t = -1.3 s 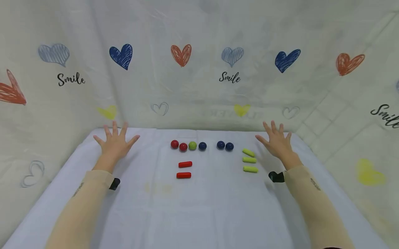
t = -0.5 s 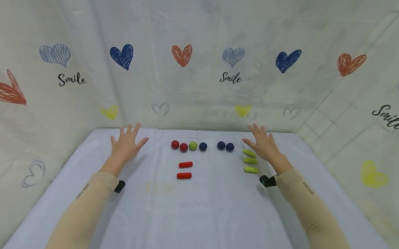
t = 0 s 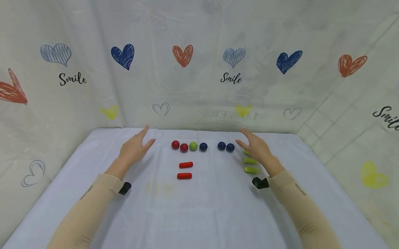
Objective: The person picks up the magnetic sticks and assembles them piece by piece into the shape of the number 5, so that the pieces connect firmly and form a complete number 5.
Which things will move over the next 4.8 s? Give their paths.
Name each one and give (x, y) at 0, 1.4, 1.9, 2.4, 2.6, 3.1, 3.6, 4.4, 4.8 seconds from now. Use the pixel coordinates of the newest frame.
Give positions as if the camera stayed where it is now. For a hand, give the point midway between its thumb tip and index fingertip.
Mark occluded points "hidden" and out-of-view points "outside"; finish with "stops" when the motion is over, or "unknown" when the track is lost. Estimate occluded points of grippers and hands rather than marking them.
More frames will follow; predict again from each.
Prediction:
dark blue magnetic ball: (230, 147) (230, 147) (230, 147) (230, 147) (231, 148) (232, 149) (225, 151) (213, 159) (211, 159)
red magnetic stick: (186, 165) (186, 165) (186, 165) (186, 165) (187, 165) (187, 165) (187, 164) (194, 161) (196, 160)
left hand: (155, 133) (180, 150) (187, 158) (191, 163) (190, 165) (188, 167) (189, 166) (196, 163) (199, 162)
right hand: (244, 135) (235, 144) (234, 145) (235, 146) (235, 146) (236, 148) (230, 152) (217, 159) (216, 159)

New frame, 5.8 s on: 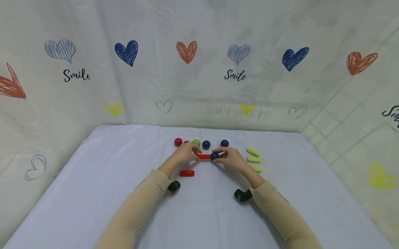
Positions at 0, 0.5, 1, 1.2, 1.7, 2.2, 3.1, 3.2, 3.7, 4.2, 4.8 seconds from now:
red magnetic ball: (178, 142) (178, 142) (178, 142) (178, 142) (178, 142) (177, 142) (174, 147) (174, 148) (181, 153) (187, 156) (191, 156)
left hand: (206, 157) (192, 146) (180, 139) (181, 140) (184, 142) (182, 142) (179, 148) (180, 149) (187, 154) (193, 157) (197, 157)

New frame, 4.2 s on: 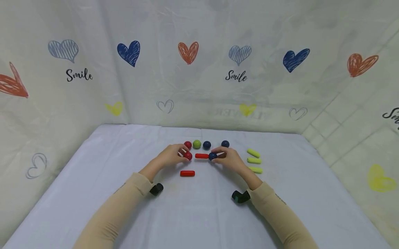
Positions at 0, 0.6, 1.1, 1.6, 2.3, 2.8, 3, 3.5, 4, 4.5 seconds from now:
red magnetic stick: (188, 174) (188, 174) (188, 174) (188, 174) (188, 174) (189, 173) (189, 172) (187, 168) (187, 164) (188, 165)
left hand: (194, 157) (197, 157) (197, 157) (197, 155) (195, 171) (192, 174) (193, 174) (191, 172) (191, 167) (193, 164)

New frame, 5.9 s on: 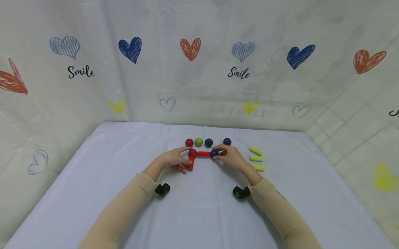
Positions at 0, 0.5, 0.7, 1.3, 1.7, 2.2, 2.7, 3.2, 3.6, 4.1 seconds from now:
dark blue magnetic ball: (227, 142) (227, 142) (227, 142) (227, 142) (226, 142) (227, 143) (213, 154) (199, 170) (194, 176) (193, 174)
right hand: (218, 154) (223, 148) (233, 138) (233, 141) (232, 141) (231, 143) (217, 155) (204, 172) (198, 178) (197, 177)

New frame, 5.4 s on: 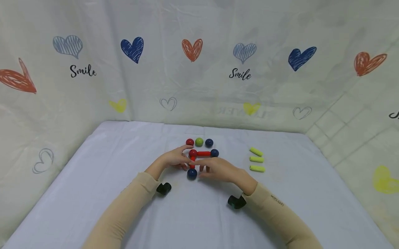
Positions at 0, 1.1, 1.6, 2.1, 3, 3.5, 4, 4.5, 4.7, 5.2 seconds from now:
lime green magnetic stick: (256, 151) (256, 151) (256, 151) (254, 149) (221, 154) (209, 171) (203, 174) stops
left hand: (198, 155) (200, 168) (202, 173) (199, 175) stops
right hand: (200, 172) (259, 144) (262, 149) (259, 147) (226, 155) (214, 170) (208, 175) (207, 175) (209, 171) (218, 149)

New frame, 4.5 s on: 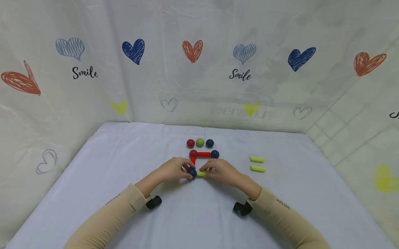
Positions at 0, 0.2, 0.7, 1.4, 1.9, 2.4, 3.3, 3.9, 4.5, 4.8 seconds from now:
dark blue magnetic ball: (209, 143) (209, 143) (209, 143) (209, 143) (210, 143) (211, 142) (220, 154) (220, 173) (215, 174) (215, 173)
right hand: (208, 175) (209, 171) (219, 149) (218, 142) (216, 143) (216, 142) (225, 154) (227, 173) (222, 175) (221, 175)

